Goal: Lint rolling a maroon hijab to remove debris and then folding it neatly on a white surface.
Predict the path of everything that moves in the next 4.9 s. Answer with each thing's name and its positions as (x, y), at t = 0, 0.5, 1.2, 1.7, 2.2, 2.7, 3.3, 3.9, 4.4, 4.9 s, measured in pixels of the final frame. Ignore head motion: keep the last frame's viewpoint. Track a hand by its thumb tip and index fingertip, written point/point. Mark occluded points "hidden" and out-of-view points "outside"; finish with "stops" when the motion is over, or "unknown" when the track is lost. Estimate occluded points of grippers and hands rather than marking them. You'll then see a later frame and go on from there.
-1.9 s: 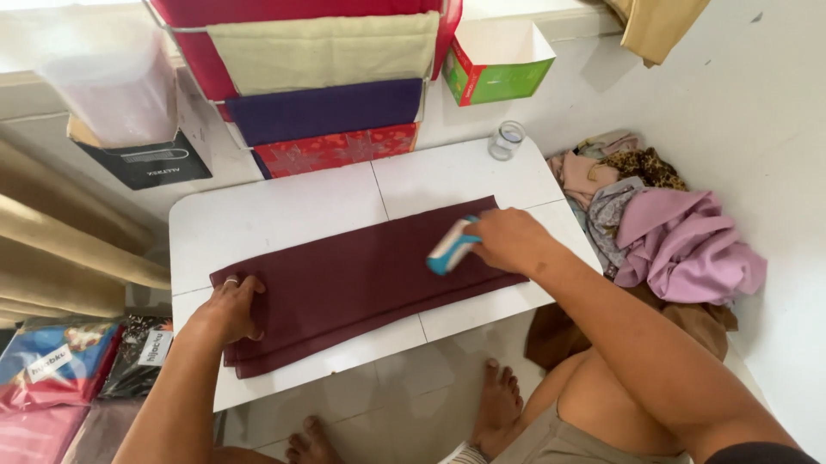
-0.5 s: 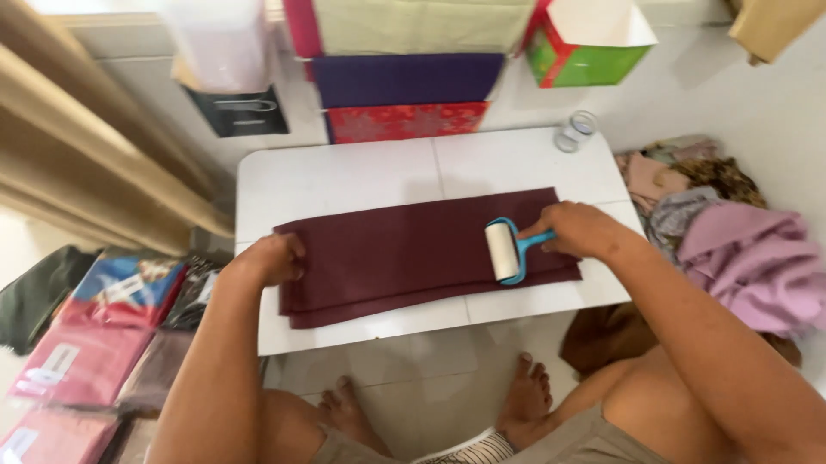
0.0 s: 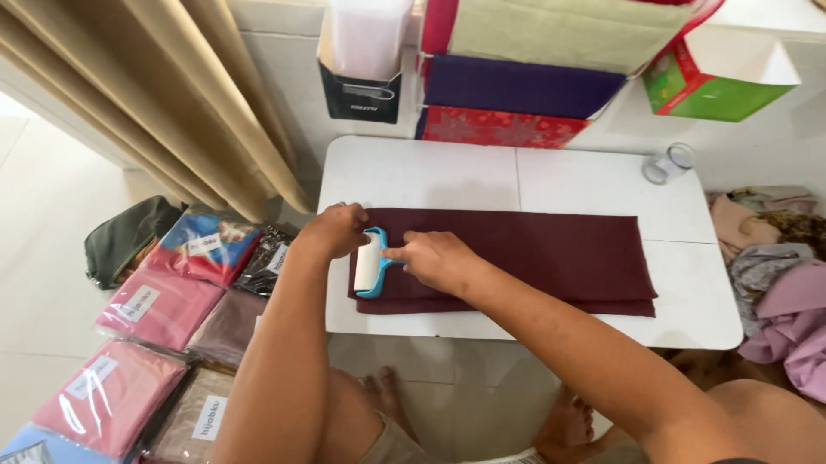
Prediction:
maroon hijab: (503, 258) (493, 265) (494, 263) (484, 262) (488, 269) (496, 266) (495, 267) (496, 269) (512, 264) (535, 277)
blue lint roller: (377, 260) (433, 256) (435, 230) (420, 230) (628, 243) outside (753, 88) stops
left hand: (364, 242)/(363, 221) (362, 240)/(368, 221) (350, 229)/(359, 209) (358, 257)/(359, 233) (350, 277)/(363, 238) (399, 257)/(404, 225) (446, 250)/(425, 220) (448, 268)/(426, 232) (544, 231)/(512, 203) (479, 203)/(509, 218)
right hand: (410, 267)/(390, 259) (468, 258)/(448, 249) (464, 228)/(441, 223) (458, 236)/(436, 224) (673, 249)/(650, 237) outside (748, 146)/(816, 128) (611, 256)/(623, 254) (661, 240)/(658, 241) (522, 235)/(532, 217)

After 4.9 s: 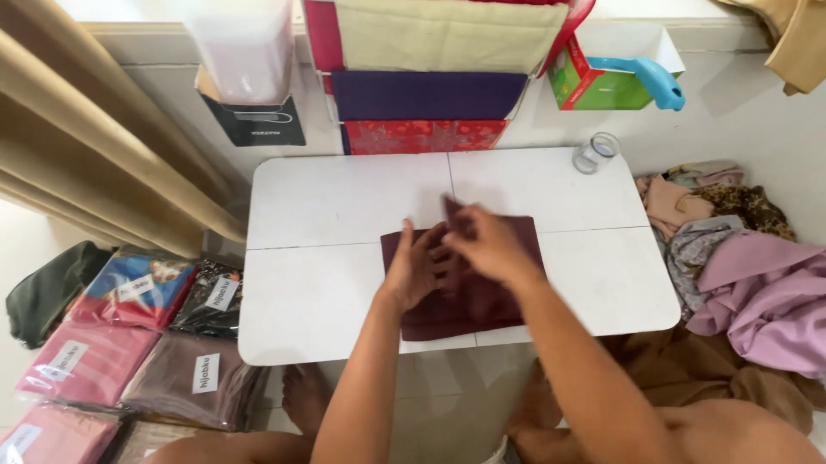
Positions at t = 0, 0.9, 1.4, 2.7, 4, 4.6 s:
blue lint roller: (635, 73) (635, 73) (635, 73) (512, 241) (530, 268) (549, 263)
left hand: (400, 214)/(439, 223) (437, 273)/(429, 241) (453, 285)/(430, 242) (438, 308)/(407, 254) (427, 315)/(416, 255) (393, 362)/(403, 326)
right hand: (445, 241)/(456, 221) (476, 264)/(487, 233) (470, 257)/(487, 220) (537, 253)/(531, 231) (556, 268)/(539, 253) (602, 252)/(564, 257)

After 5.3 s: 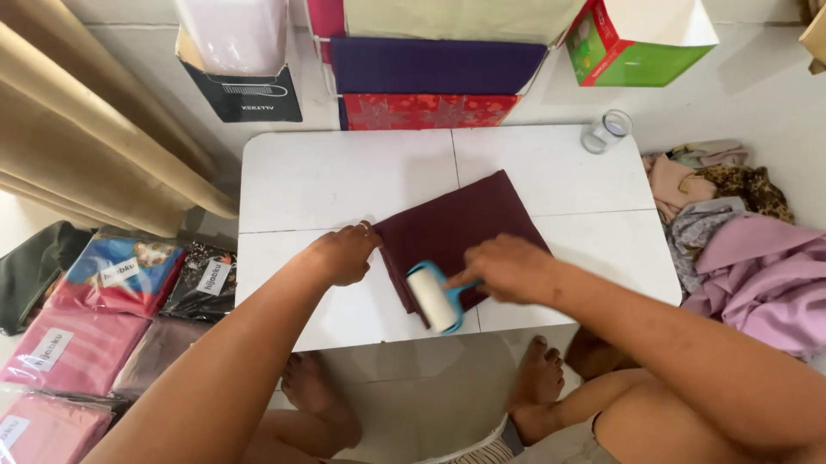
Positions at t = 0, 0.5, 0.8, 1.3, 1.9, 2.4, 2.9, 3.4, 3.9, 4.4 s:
maroon hijab: (462, 242) (455, 242) (455, 242) (455, 242) (458, 248) (470, 250) (471, 248) (486, 268) (491, 251) (478, 248)
blue lint roller: (439, 295) (412, 250) (400, 241) (477, 200) (446, 215) (521, 197) (499, 225) (667, 76) outside (684, 41)
left hand: (361, 266)/(374, 245) (346, 255)/(353, 239) (341, 256)/(344, 238) (339, 255)/(342, 237) (355, 273)/(375, 251) (374, 247)/(395, 232) (379, 283)/(394, 257) (370, 236)/(384, 217) (395, 232)/(399, 191) (397, 230)/(390, 193)
right hand: (488, 288)/(454, 289) (434, 272)/(428, 258) (420, 249)/(417, 240) (514, 187)/(493, 179) (488, 199)/(461, 190) (564, 182)/(543, 174) (547, 218)/(519, 207) (715, 126)/(719, 82) (705, 3)/(714, 21) (522, 96)/(568, 62)

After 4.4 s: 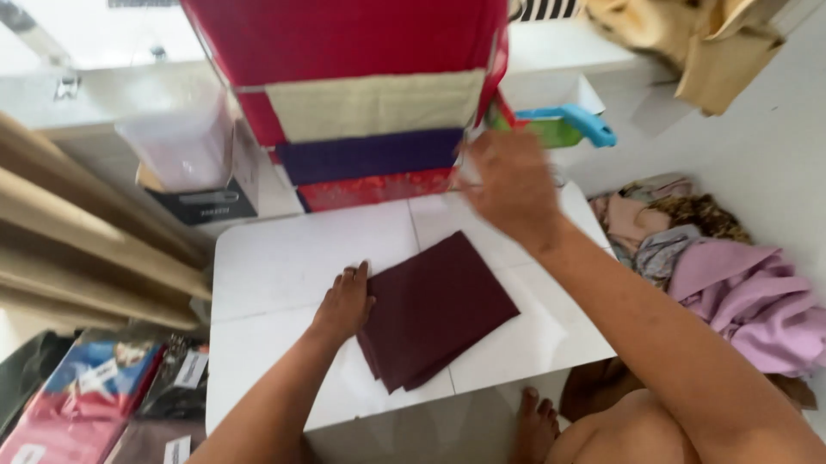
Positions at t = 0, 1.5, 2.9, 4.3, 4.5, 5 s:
maroon hijab: (434, 309) (421, 327) (423, 324) (422, 326) (420, 323) (423, 330)
blue lint roller: (565, 120) (565, 120) (565, 120) (456, 253) (464, 287) (431, 330)
left hand: (370, 298)/(362, 265) (389, 403)/(375, 370) (385, 355)/(378, 305) (422, 367)/(385, 312) stops
right hand: (444, 180)/(475, 150) (483, 366)/(481, 335) (456, 317)/(438, 282) (476, 265)/(474, 254) (487, 285)/(493, 289) (462, 320)/(448, 313)

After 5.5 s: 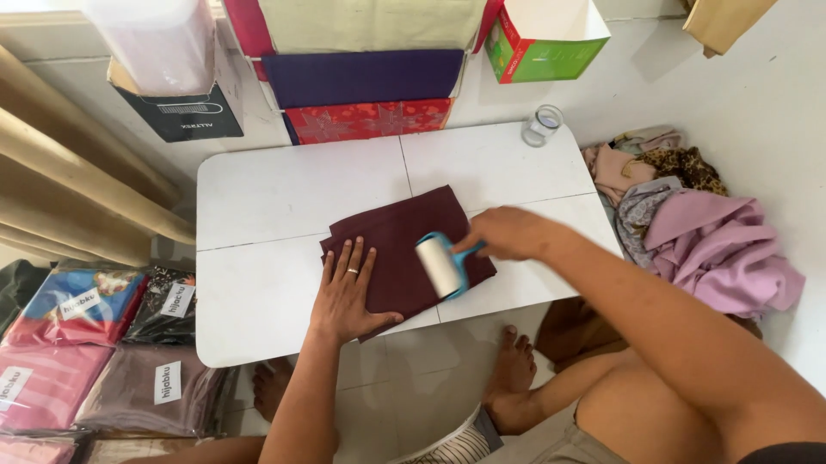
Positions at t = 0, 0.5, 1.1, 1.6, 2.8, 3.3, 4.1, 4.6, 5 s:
blue lint roller: (445, 263) (385, 293) (409, 257) (359, 262) (342, 253) (455, 198) (475, 248) outside (571, 19)
left hand: (404, 320)/(372, 252) (340, 263)/(336, 246) (334, 263)/(318, 240) (315, 260)/(307, 236) (311, 261)/(304, 237) (344, 272)/(346, 253) (342, 270)/(341, 247) (420, 272)/(401, 237) (419, 279)/(400, 234)
right hand: (484, 255)/(456, 256) (419, 286)/(398, 287) (440, 245)/(420, 246) (392, 255)/(370, 255) (369, 240)/(352, 242) (491, 188)/(471, 188) (486, 243)/(479, 236) (619, 5)/outside (561, 20)/outside

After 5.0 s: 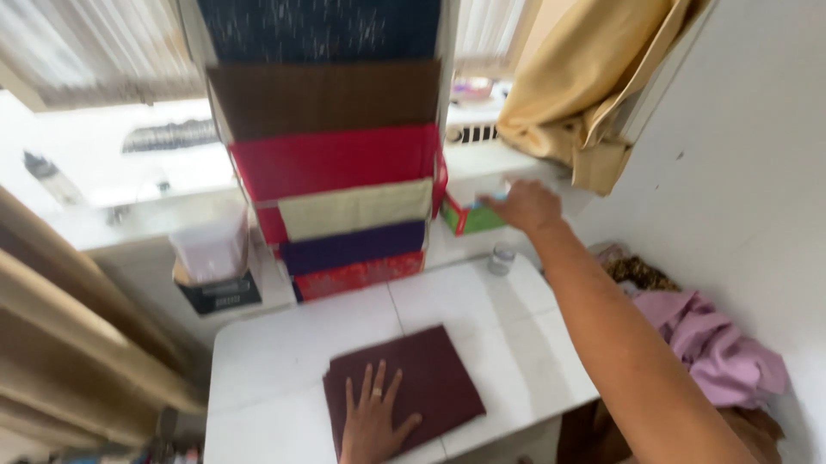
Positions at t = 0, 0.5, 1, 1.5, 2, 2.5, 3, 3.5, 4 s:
maroon hijab: (404, 389) (401, 391) (401, 387) (388, 393) (376, 400) (390, 389) (394, 375) (388, 380) (391, 384)
blue lint roller: (488, 197) (484, 211) (484, 211) (484, 211) (484, 211) (484, 211) (475, 172) (413, 375) (386, 353)
left hand: (418, 417)/(395, 374) (415, 373)/(393, 347) (416, 349)/(389, 331) (347, 340)/(331, 333) (363, 383)/(370, 364) (404, 395)/(361, 372) (406, 422)/(358, 374) (406, 431)/(356, 383) (409, 434)/(358, 385)
right hand: (479, 200)/(507, 182) (456, 338)/(470, 329) (440, 354)/(443, 350) (383, 376)/(384, 354) (382, 373)/(379, 349) (419, 268)/(432, 236) (502, 200)/(504, 164) (438, 369)/(429, 355) (402, 343)/(394, 334)

